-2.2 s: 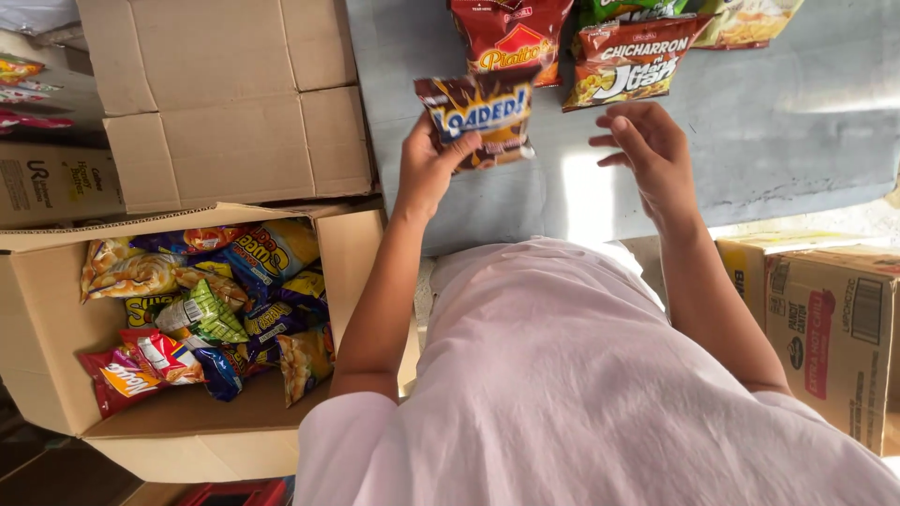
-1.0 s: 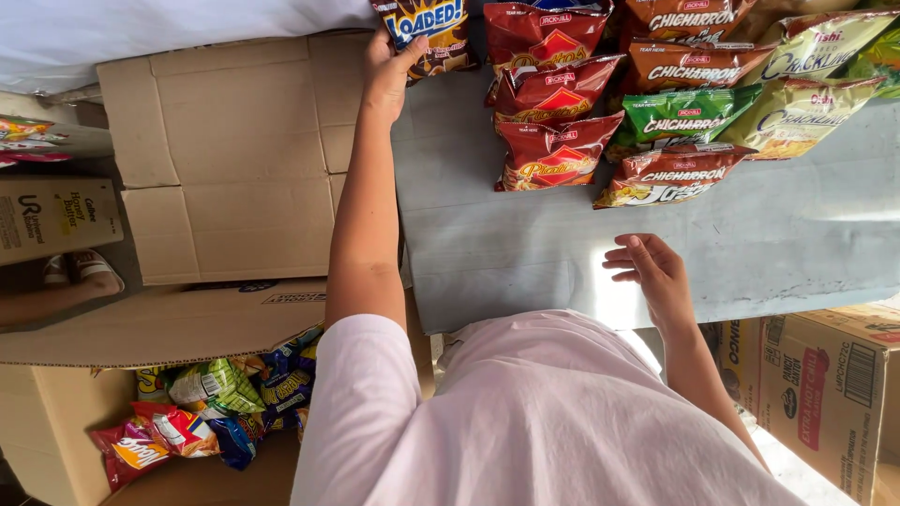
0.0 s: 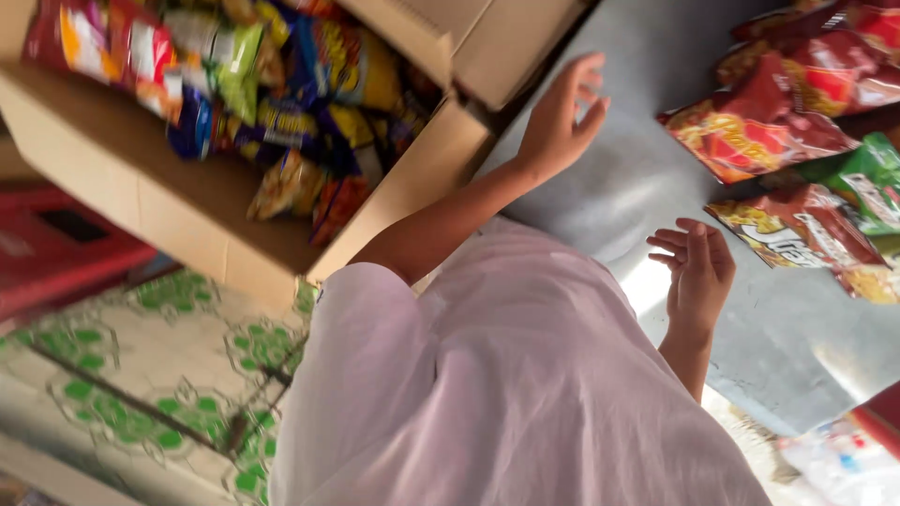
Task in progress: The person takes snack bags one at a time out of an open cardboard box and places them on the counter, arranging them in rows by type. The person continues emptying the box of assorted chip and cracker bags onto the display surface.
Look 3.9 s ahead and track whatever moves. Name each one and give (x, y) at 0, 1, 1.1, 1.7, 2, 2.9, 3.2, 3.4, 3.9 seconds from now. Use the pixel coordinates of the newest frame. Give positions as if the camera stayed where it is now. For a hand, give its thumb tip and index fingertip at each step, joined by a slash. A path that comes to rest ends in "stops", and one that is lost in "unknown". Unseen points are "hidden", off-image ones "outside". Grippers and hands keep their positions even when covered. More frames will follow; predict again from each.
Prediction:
blue and yellow Golden Sweet Corn bag: (345, 65) (345, 65) (345, 65) (351, 95) (329, 106) (305, 196) (437, 215) (467, 217) (497, 187)
left hand: (602, 104)/(589, 56) (309, 116)/(299, 108) (314, 108)/(308, 102) (324, 93)/(312, 93) (310, 98)/(313, 98) (284, 182)/(279, 180) (404, 179)/(401, 178) (441, 172)/(441, 154) (487, 225)/(488, 171)
right hand: (699, 227)/(679, 226) (508, 200)/(506, 199) (506, 200)/(504, 199) (514, 200)/(512, 197) (508, 195)/(506, 193) (435, 244)/(444, 162) (457, 271)/(467, 171) (480, 253)/(502, 175) (500, 219)/(516, 164)

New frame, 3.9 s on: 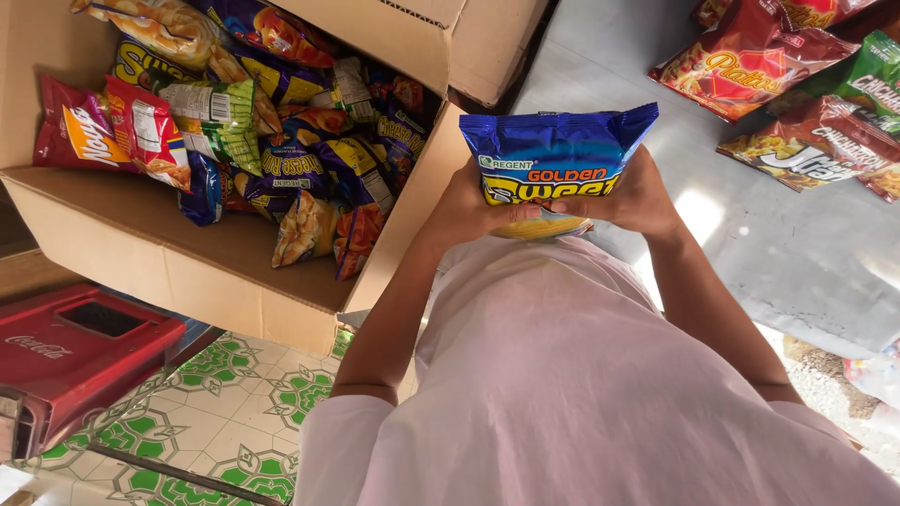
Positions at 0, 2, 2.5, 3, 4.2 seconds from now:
blue and yellow Golden Sweet Corn bag: (550, 171) hidden outside stops
left hand: (535, 214)/(522, 157) (458, 111)/(454, 105) (454, 114)/(451, 105) (439, 100)/(434, 93) (379, 178)/(363, 169)

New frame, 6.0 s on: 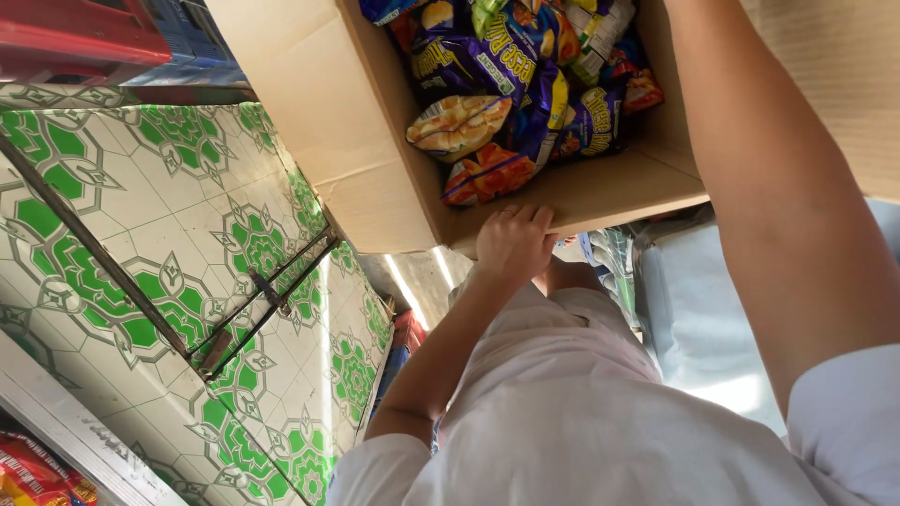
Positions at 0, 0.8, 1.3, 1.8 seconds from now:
blue and yellow Golden Sweet Corn bag: hidden hidden (704, 97) (710, 207)
left hand: (555, 234)/(543, 222) (562, 229)/(557, 206) (654, 220)/(665, 194) (706, 249)/(742, 207)

